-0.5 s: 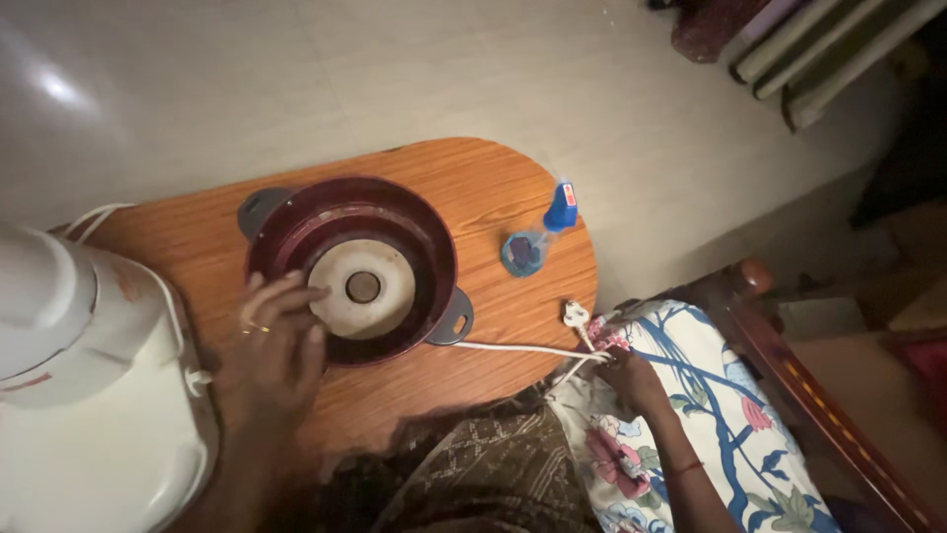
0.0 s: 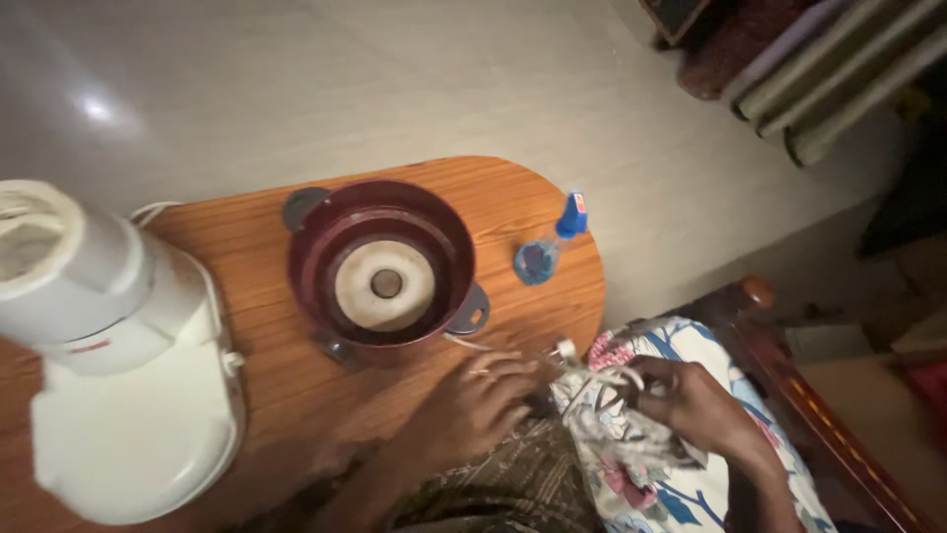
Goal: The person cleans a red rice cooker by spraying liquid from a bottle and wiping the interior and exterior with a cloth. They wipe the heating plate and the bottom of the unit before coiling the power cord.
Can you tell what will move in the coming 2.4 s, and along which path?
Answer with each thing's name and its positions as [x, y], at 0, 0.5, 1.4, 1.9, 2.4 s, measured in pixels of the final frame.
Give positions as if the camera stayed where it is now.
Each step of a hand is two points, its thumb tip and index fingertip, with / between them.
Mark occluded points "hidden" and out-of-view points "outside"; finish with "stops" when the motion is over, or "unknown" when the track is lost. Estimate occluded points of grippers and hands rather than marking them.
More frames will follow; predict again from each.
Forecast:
white power cord: [592, 382] [543, 379] [382, 276] [407, 284] [401, 297]
white patterned cloth: [621, 425] [619, 402] [501, 385] [497, 385] [503, 378]
left hand: [524, 414]/[524, 380] [517, 366]/[509, 338] [382, 250]/[371, 244] [439, 246]/[397, 277] [348, 272]/[345, 266]
right hand: [625, 396]/[628, 379] [570, 331]/[555, 315] [480, 354]/[489, 343] [489, 333]/[494, 339] [491, 301]/[491, 289]

